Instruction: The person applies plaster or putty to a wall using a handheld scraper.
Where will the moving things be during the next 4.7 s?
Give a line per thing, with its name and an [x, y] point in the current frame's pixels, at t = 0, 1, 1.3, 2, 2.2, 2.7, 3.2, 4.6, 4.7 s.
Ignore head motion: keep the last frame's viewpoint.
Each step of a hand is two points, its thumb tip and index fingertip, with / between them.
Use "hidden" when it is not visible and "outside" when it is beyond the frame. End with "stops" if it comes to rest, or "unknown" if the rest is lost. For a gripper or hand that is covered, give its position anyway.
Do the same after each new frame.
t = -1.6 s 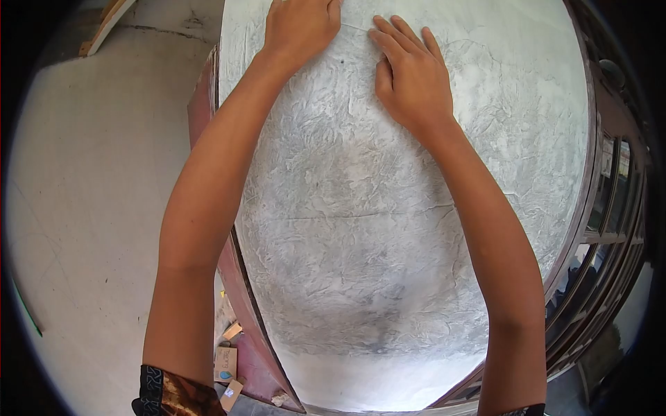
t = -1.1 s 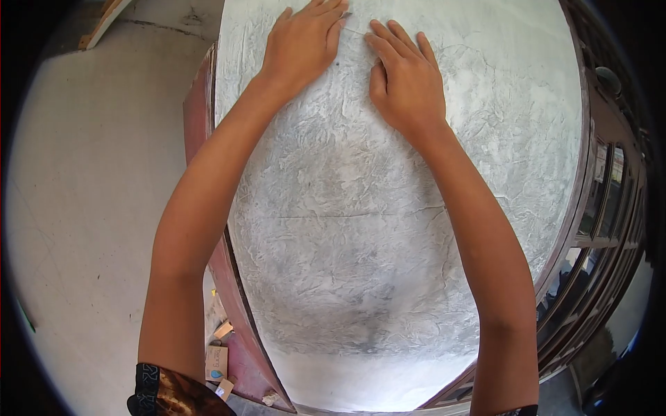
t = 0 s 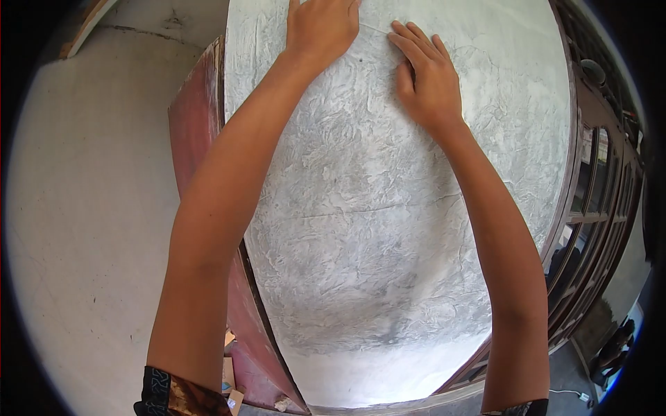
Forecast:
folded pale sandpaper sheet: hidden [375, 31] [368, 27] [374, 26] [376, 26] hidden hidden [368, 21] [365, 19]
left hand: [354, 4]/outside [374, 62]/[380, 42] [372, 62]/[377, 42] [366, 29]/[370, 14] [374, 60]/[380, 40] [357, 10]/outside [367, 25]/[368, 10] [332, 19]/outside [331, 20]/outside
right hand: [409, 62]/[391, 34] [407, 61]/[393, 38] [407, 61]/[393, 38] [409, 64]/[394, 40] [408, 64]/[393, 41] [407, 66]/[393, 40] [408, 66]/[394, 42] [367, 48]/[364, 30] [358, 45]/[359, 28]

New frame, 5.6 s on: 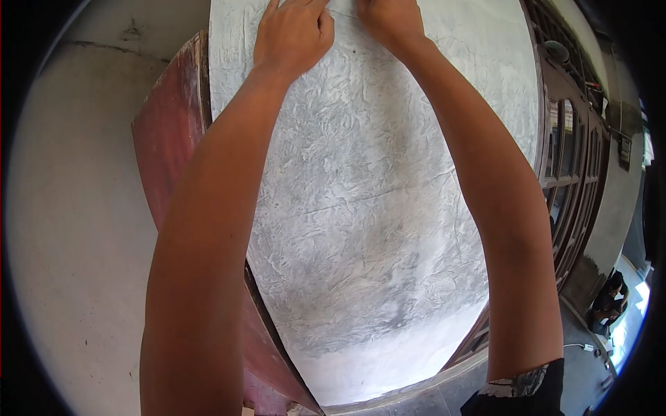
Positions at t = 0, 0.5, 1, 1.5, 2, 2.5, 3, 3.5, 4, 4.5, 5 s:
folded pale sandpaper sheet: [349, 12] [346, 12] [351, 30] [348, 18] [345, 8] [366, 35] [346, 2] [342, 5] [366, 30] [350, 6] [356, 15]
right hand: outside [352, 36]/[350, 26] [352, 56]/[347, 41] outside/[369, 4] [355, 22]/[351, 16] [365, 63]/[363, 51] [357, 20]/[357, 18] [356, 17]/[355, 10] [365, 52]/[363, 43] [358, 24]/[358, 12] outside/[361, 4]

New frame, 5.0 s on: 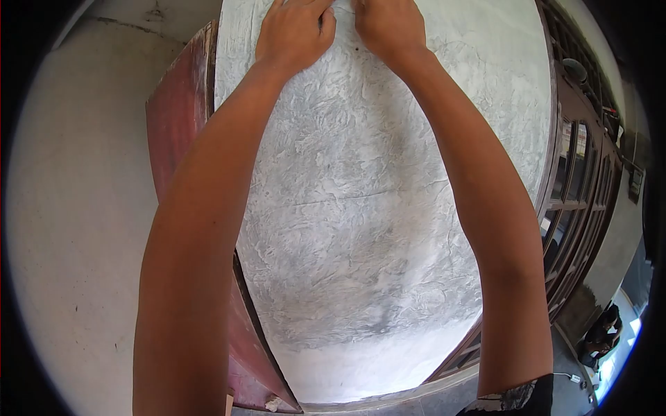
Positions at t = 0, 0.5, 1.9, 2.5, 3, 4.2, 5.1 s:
right hand: outside/[370, 3] [366, 51]/[362, 39] outside/[377, 2] [358, 41]/[353, 27] [370, 2]/[373, 1] outside [367, 22]/[363, 18]

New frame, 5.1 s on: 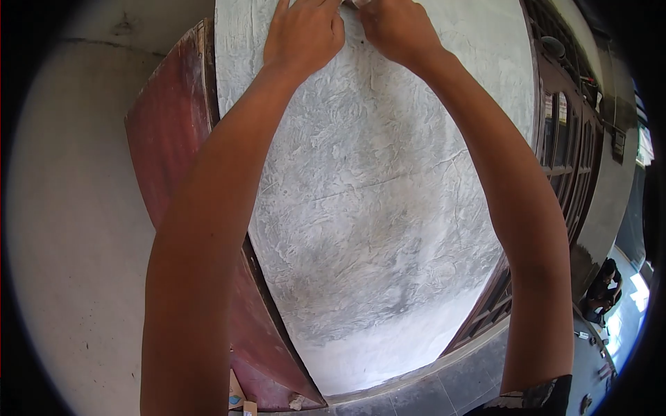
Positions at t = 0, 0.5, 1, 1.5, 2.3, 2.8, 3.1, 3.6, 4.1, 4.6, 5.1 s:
folded pale sandpaper sheet: [351, 3] [368, 23] outside outside [360, 4] [382, 16] [380, 13] [371, 15] outside [363, 7] [382, 22]
left hand: [329, 10]/outside [322, 12]/outside [318, 9]/outside [317, 11]/outside [317, 11]/outside [316, 9]/outside [318, 11]/outside [324, 14]/outside [317, 15]/outside [312, 16]/outside [317, 13]/outside
right hand: [366, 14]/[360, 11] [367, 47]/[361, 33] outside [366, 6]/outside [367, 24]/[361, 13] [382, 38]/[376, 25] [378, 38]/[373, 26] [376, 38]/[366, 24] [376, 2]/outside [367, 32]/[359, 22] [383, 46]/[373, 32]

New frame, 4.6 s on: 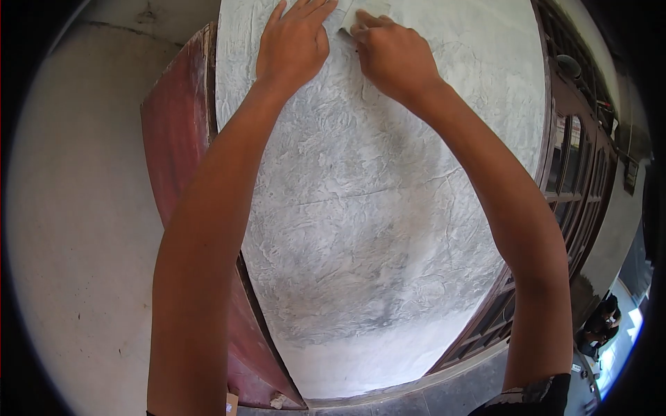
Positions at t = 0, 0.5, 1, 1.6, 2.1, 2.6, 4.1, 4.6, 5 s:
folded pale sandpaper sheet: [361, 16] [380, 31] [369, 31] [354, 31] [365, 8] [355, 3] [363, 5] [362, 23] [352, 43]
left hand: [310, 24]/[327, 0] [314, 21]/outside [320, 21]/[331, 1] [314, 23]/[329, 1] [314, 20]/[327, 1] [321, 19]/outside [333, 25]/outside [326, 23]/[333, 0] [316, 21]/outside
right hand: [365, 41]/[358, 31] [380, 55]/[371, 42] [372, 22]/[368, 13] [357, 61]/[349, 48] [375, 19]/[368, 7] [369, 15]/[365, 9] [373, 16]/[369, 11] [365, 46]/[356, 35] [362, 70]/[350, 63]

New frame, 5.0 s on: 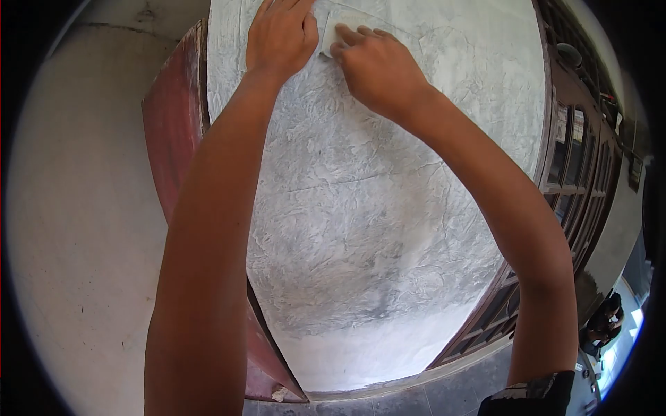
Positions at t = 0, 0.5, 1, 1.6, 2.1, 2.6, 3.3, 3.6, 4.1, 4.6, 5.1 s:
folded pale sandpaper sheet: [339, 31] [352, 1] [342, 3] [347, 9] outside [343, 37] [354, 7] outside [367, 15] [364, 36] outside
right hand: [349, 57]/[338, 51] [365, 2]/[371, 4] [353, 13]/[345, 8] [365, 27]/[355, 20] outside [356, 62]/[348, 56] [367, 24]/[360, 17] [363, 1]/[363, 4] [376, 45]/[366, 37] [368, 60]/[361, 49] [367, 10]/[362, 5]

